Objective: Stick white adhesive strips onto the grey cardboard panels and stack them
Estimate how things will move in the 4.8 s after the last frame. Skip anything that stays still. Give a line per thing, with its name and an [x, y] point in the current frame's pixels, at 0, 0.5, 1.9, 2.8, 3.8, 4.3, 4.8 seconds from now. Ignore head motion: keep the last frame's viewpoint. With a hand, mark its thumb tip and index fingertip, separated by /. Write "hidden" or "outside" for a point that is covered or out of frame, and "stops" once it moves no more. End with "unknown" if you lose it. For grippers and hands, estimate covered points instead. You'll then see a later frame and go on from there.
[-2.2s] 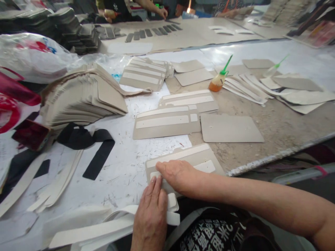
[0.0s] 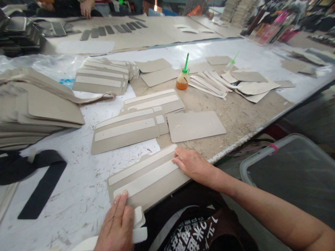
grey cardboard panel: [149, 180] [149, 180] [149, 180] [146, 191] [143, 180] [127, 135] [126, 135]
bunch of white strips: [138, 225] [139, 224] outside outside outside [93, 234] [91, 213]
white adhesive strip: [147, 180] [147, 180] [153, 176] [146, 184] [142, 176] [124, 132] [125, 132]
left hand: [122, 222]/[133, 207] [122, 221]/[133, 208] [115, 229]/[120, 206] [107, 218]/[111, 204] [105, 211]/[108, 204] unknown
right hand: [175, 160]/[176, 160] [176, 160]/[177, 159] [123, 180]/[118, 167] [129, 185]/[132, 180] [124, 173]/[128, 170] [112, 138]/[111, 130] [190, 118]/[189, 115]

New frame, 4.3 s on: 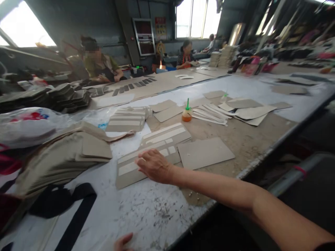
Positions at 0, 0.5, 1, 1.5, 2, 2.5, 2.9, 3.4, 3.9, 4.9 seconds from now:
grey cardboard panel: [205, 153] [204, 154] [213, 163] [187, 206] [175, 213] [176, 202] stops
bunch of white strips: outside [121, 243] outside outside outside outside outside outside outside outside
white adhesive strip: hidden hidden hidden hidden hidden hidden outside outside [173, 197] [162, 189]
right hand: [138, 168]/[137, 162] [198, 145]/[197, 143] [201, 152]/[201, 150] [169, 188]/[172, 187] [141, 237]/[146, 240] outside outside [160, 248]/outside [161, 201]/[167, 204] [147, 207]/[155, 204]

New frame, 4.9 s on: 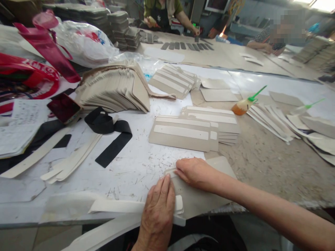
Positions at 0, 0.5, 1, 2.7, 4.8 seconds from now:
bunch of white strips: [128, 218] [130, 212] [132, 208] hidden [175, 203]

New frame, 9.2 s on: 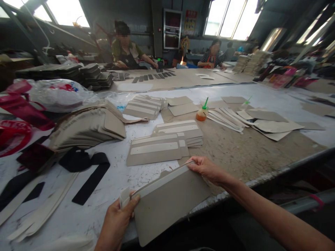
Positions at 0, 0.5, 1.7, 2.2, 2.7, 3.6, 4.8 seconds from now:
grey cardboard panel: [170, 201] [176, 195] [174, 191] stops
bunch of white strips: [125, 199] [124, 199] outside hidden hidden outside outside
white adhesive strip: [21, 197] [21, 197] outside [58, 230] [168, 227] [174, 188] [174, 186]
left hand: [142, 192]/[138, 194] [138, 193]/[138, 195] outside unknown
right hand: [189, 166]/[189, 167] [187, 164]/[188, 168] [178, 166]/[177, 163] [148, 201]/[143, 192] [174, 218]/[168, 222] [161, 193]/[163, 192] [161, 192]/[162, 191]

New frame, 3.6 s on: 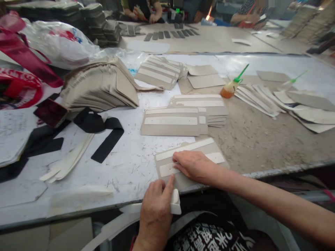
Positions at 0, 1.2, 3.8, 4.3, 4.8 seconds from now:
bunch of white strips: [135, 220] [133, 214] hidden hidden [177, 192]
white adhesive strip: [192, 163] [191, 162] [187, 162] [199, 154] [187, 161]
right hand: [176, 166]/[177, 165] [175, 164]/[176, 163] [187, 145]/[188, 127] unknown

